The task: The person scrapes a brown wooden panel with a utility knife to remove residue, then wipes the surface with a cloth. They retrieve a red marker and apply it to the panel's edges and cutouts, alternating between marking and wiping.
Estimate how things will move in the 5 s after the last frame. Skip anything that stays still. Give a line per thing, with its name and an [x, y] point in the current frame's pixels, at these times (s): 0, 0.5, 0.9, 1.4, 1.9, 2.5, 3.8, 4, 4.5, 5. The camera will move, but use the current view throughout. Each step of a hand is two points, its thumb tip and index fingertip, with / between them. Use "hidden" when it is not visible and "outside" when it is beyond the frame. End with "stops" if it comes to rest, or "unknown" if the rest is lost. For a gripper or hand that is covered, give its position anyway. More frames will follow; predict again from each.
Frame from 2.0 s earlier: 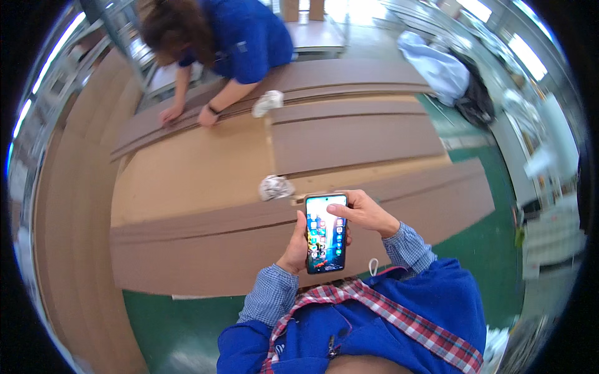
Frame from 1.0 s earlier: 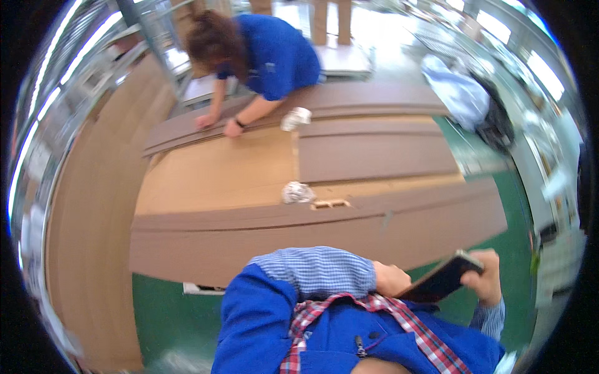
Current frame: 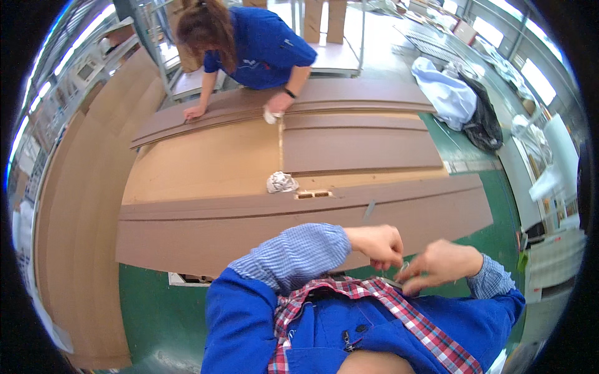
thin metal utility knife blade: [369, 210] [369, 210] [369, 210] [369, 210] [369, 210] [366, 211] [397, 184] [414, 181] [397, 181] [378, 182]
left hand: [399, 264]/[390, 267] [392, 288]/[377, 288] [381, 284]/[376, 286] [384, 289]/[380, 292] [325, 232]/[321, 236] [275, 189]/[265, 180] [271, 199]/[263, 189] stops
right hand: [407, 288]/[406, 277] [398, 276]/[396, 273] [390, 298]/[392, 292] [385, 300]/[385, 302] [383, 301]/[380, 298] [362, 218]/[367, 221] [400, 193]/[402, 192] [417, 190]/[417, 190] [323, 201]/[321, 195] [380, 196]/[381, 192]

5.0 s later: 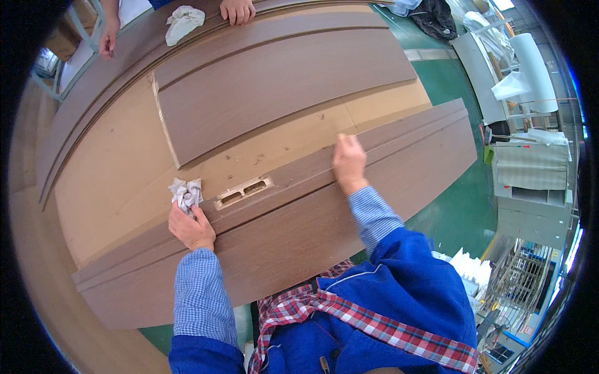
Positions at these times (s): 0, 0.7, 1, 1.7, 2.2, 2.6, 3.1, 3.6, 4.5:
thin metal utility knife blade: [336, 132] hidden hidden [273, 149] [255, 167] hidden hidden hidden hidden
right hand: [339, 144]/[339, 138] [339, 146]/[338, 143] [261, 177]/[259, 176] [281, 164]/[278, 161] [262, 180]/[260, 177] [307, 158]/[306, 152] [282, 169]/[281, 163] [261, 178]/[258, 171] [270, 176]/[269, 169]

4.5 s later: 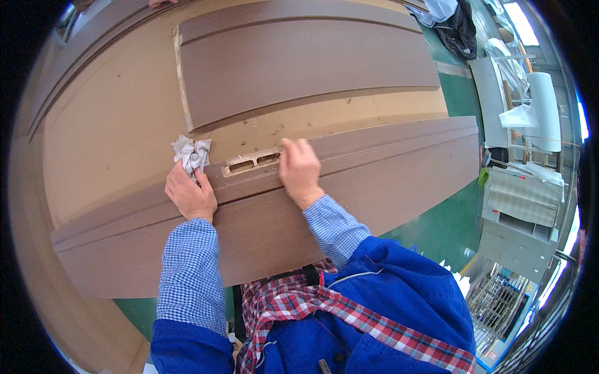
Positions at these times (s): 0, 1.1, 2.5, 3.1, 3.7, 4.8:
crumpled white cloth: [191, 154] [192, 156] [191, 156] [192, 157] [189, 157] [293, 138]
thin metal utility knife blade: hidden [306, 158] [303, 165] [313, 164] [373, 143] [378, 143]
left hand: [197, 170]/[179, 158] [197, 173]/[181, 162] [195, 174]/[179, 161] [197, 175]/[180, 162] [195, 173]/[179, 163] [309, 142]/[299, 138]
right hand: [286, 151]/[286, 144] [295, 155]/[301, 158] [292, 157]/[299, 161] [305, 154]/[312, 158] [364, 134]/[369, 136] [365, 135]/[368, 138]

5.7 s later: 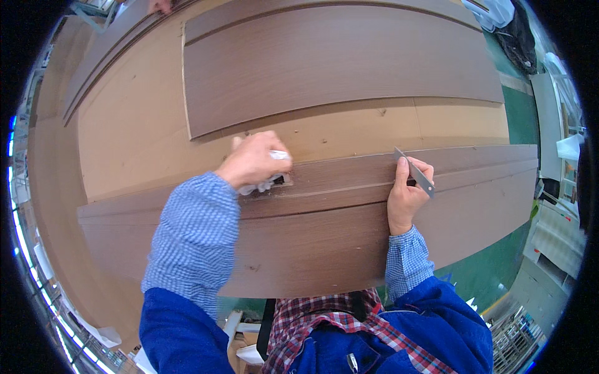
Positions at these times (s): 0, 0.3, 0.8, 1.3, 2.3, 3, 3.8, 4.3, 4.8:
crumpled white cloth: [271, 168] [258, 168] [244, 162] [288, 173] [281, 174] [279, 174] [275, 170] [282, 173] [272, 173]
thin metal utility knife blade: [416, 173] [416, 173] [425, 172] [434, 124] [479, 134] [409, 120] [430, 130] [442, 136] hidden
left hand: [287, 166]/[280, 163] [278, 169]/[268, 164] [257, 162]/[252, 154] [290, 188]/[287, 173] [285, 187]/[278, 173] [282, 188]/[277, 174] [283, 183]/[274, 168] [286, 186]/[277, 169] [277, 186]/[263, 172]
right hand: [401, 160]/[405, 163] [403, 159]/[407, 163] [415, 157]/[419, 158] [440, 139]/[441, 137] [483, 150]/[482, 139] [414, 142]/[410, 133] [290, 173]/[295, 156] [444, 151]/[446, 147] [286, 176]/[289, 166]

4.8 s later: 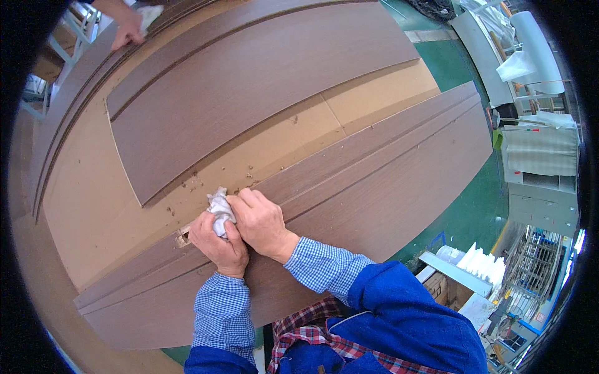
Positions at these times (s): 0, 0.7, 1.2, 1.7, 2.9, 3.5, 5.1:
crumpled white cloth: [221, 211] [225, 211] [226, 211] [226, 212] [212, 216] [211, 218] [253, 167]
thin metal utility knife blade: hidden hidden hidden [324, 184] [248, 209] [325, 181] [444, 77]
left hand: [229, 222]/[212, 214] [232, 223]/[215, 213] [231, 222]/[216, 212] [234, 225]/[217, 215] [217, 235]/[199, 225] [217, 234]/[199, 223] [253, 180]/[237, 173]
right hand: [234, 209]/[232, 200] [283, 177]/[283, 176] [297, 171]/[305, 168] [301, 173]/[311, 178] [251, 204]/[258, 208] [301, 171]/[307, 178] [441, 88]/[440, 84]

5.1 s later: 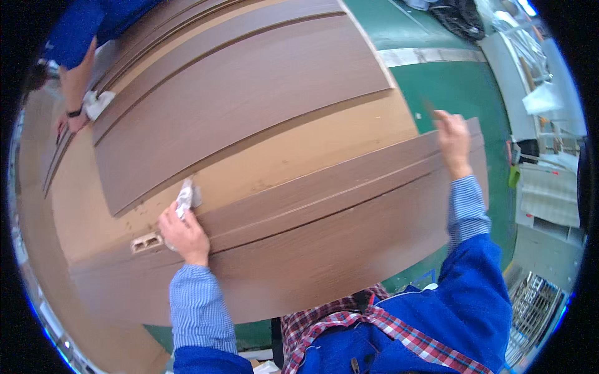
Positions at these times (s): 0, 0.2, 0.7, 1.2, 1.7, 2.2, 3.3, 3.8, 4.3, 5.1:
crumpled white cloth: [186, 201] [187, 199] [189, 199] [191, 198] [191, 199] [190, 197] [192, 198] [191, 199] [190, 199] [260, 172]
thin metal utility knife blade: [431, 111] [420, 125] [333, 132] [344, 142] [355, 153] hidden [291, 210] [303, 204] [292, 209] [443, 163]
left hand: [184, 214]/[173, 205] [187, 212]/[178, 203] [190, 212]/[178, 202] [191, 211]/[180, 200] [191, 211]/[181, 200] [190, 210]/[179, 199] [194, 211]/[182, 199] [193, 212]/[182, 200] [193, 211]/[181, 200] [278, 178]/[258, 169]
right hand: [425, 126]/[425, 121] [425, 137]/[424, 132] [352, 151]/[346, 144] [260, 196]/[253, 189] [353, 168]/[351, 159] [245, 203]/[242, 197] [284, 202]/[289, 207] [293, 193]/[298, 199] [286, 197]/[291, 204] [434, 158]/[441, 157]

